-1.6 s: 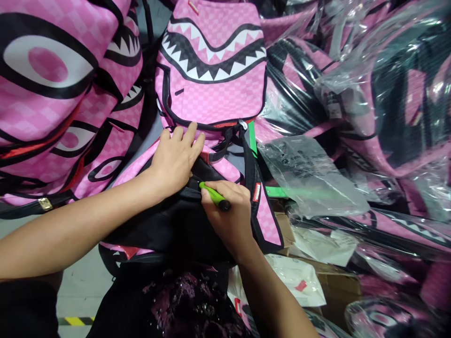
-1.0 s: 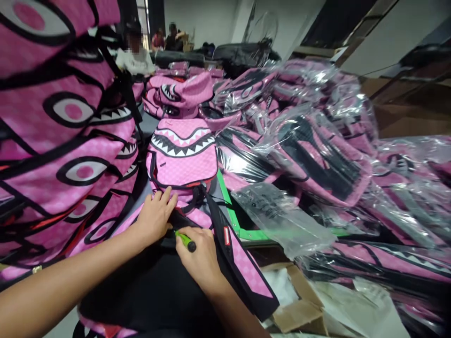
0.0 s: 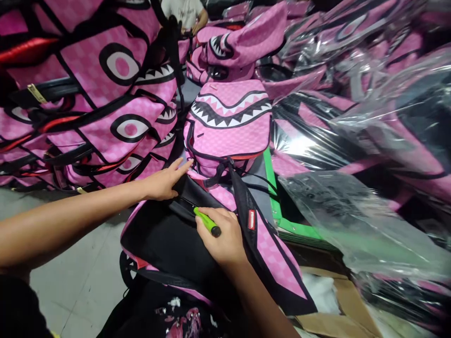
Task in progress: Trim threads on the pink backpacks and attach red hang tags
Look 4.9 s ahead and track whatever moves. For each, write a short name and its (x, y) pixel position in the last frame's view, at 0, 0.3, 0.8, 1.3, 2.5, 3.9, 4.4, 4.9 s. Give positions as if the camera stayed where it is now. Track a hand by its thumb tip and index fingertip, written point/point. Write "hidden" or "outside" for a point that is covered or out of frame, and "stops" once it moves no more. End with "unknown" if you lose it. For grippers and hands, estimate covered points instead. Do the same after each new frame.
green marker pen: (206, 222) (194, 214) (188, 206) (191, 207) (190, 204) (432, 276) (383, 281) (422, 312)
pink and black shark backpack: (201, 244) (200, 239) (191, 230) (189, 228) (189, 225) hidden hidden (201, 231)
left hand: (175, 192)/(190, 159) (172, 191)/(178, 161) (174, 188)/(180, 158) stops
right hand: (200, 217)/(197, 212) (187, 213)/(185, 206) (183, 204)/(182, 200) (183, 205)/(180, 199) (184, 203)/(181, 198) (428, 257)/(419, 261) (390, 237)/(383, 239) (365, 233)/(359, 230)

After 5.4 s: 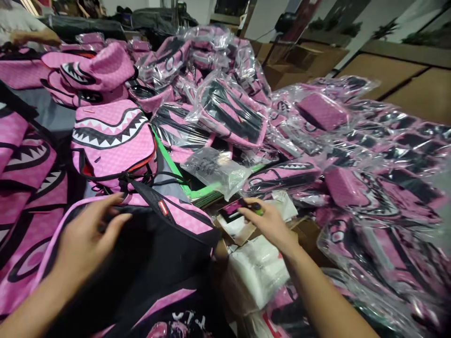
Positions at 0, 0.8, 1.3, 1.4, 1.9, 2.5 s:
green marker pen: (256, 208) (114, 222) (103, 224) (90, 226) (81, 227) (92, 227)
pink and black shark backpack: (130, 263) (125, 266) (118, 267) (112, 270) (124, 268) (115, 269)
left hand: (128, 216)/(123, 197) (80, 253)/(56, 241) (80, 255)/(63, 246) (78, 255)/(61, 247) stops
right hand: (239, 209)/(239, 203) (119, 219)/(109, 224) (103, 230)/(94, 231) (94, 234)/(83, 239) (81, 238)/(78, 242) (89, 236)/(79, 235)

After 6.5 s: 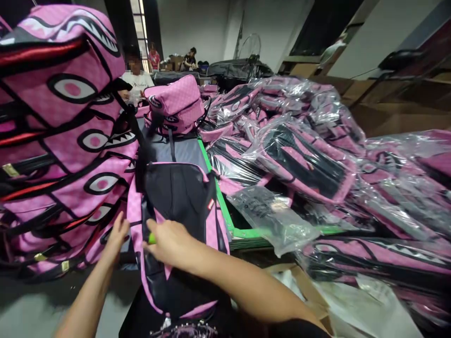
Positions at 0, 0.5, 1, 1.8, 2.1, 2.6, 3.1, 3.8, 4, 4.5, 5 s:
green marker pen: (151, 238) (231, 242) (236, 258) (246, 243) (232, 228) (229, 230) (228, 229) (228, 227) (227, 227) (235, 244) (217, 257)
pink and black shark backpack: (180, 225) (177, 245) (176, 245) (167, 237) (168, 236) (168, 230) (166, 230) (167, 228) (166, 229) (176, 235) (197, 273)
left hand: (128, 217)/(128, 213) (143, 238)/(129, 229) (161, 280)/(162, 271) (206, 233)/(205, 222) (205, 233)/(205, 225) (208, 234)/(204, 229) (207, 233)/(203, 229) (208, 233)/(204, 227) (208, 234)/(204, 228) (209, 235)/(204, 223) (179, 242)/(182, 240)
right hand: (147, 242)/(152, 232) (219, 243)/(227, 242) (222, 253)/(234, 253) (232, 238)/(236, 236) (227, 223)/(220, 222) (214, 227)/(216, 236) (213, 226)/(215, 238) (213, 226)/(219, 241) (213, 226)/(217, 240) (224, 234)/(223, 222) (204, 247)/(199, 238)

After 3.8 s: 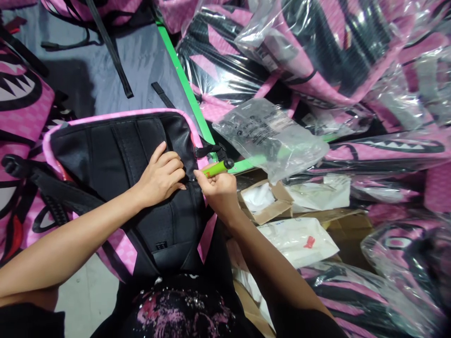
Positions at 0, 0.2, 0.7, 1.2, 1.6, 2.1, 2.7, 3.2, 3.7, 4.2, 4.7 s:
green marker pen: (215, 169) (213, 169) (228, 208) (201, 220) (195, 238) (193, 210) (183, 202) (174, 203) (175, 203) (173, 205) (171, 203)
pink and black shark backpack: (134, 188) (133, 189) (133, 213) (178, 249) (176, 230) (176, 227) (165, 224) (163, 223) (166, 219) stops
left hand: (188, 183)/(181, 177) (188, 185)/(181, 178) (185, 194)/(174, 179) (136, 220)/(143, 212) (153, 189)/(156, 156) (163, 195)/(171, 159) (158, 192)/(156, 157) stops
right hand: (194, 173)/(203, 189) (193, 172)/(201, 188) (207, 198)/(204, 174) (181, 211)/(170, 202) (177, 227)/(168, 220) (178, 209)/(176, 197) (175, 206)/(171, 202) (169, 205)/(161, 203) (165, 203)/(163, 202) stops

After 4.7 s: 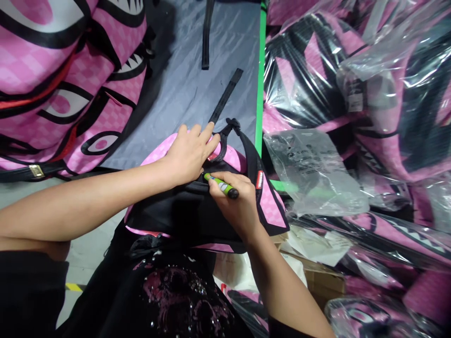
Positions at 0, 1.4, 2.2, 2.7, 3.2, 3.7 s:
green marker pen: (221, 185) (200, 194) (191, 194) (186, 189) (180, 189) (183, 186)
pink and black shark backpack: (201, 197) (208, 209) (208, 208) (203, 205) (195, 201) (195, 201)
left hand: (204, 166)/(218, 136) (165, 172)/(182, 124) (157, 172)/(186, 129) (160, 171)/(174, 125) (158, 170)/(174, 129) (160, 170)/(174, 130)
right hand: (215, 181)/(210, 181) (189, 190)/(186, 184) (182, 191)/(180, 184) (175, 188)/(171, 181) stops

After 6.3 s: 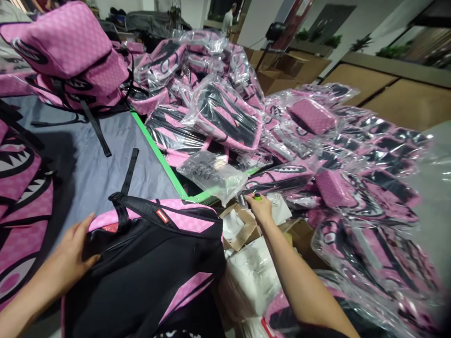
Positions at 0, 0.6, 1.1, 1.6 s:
green marker pen: hidden (125, 231) (120, 255) (109, 261)
pink and black shark backpack: (144, 268) (135, 272) (130, 273) (128, 275)
left hand: (97, 248)/(93, 214) (92, 252)/(83, 223) (94, 284)/(65, 260) (92, 284)/(65, 263)

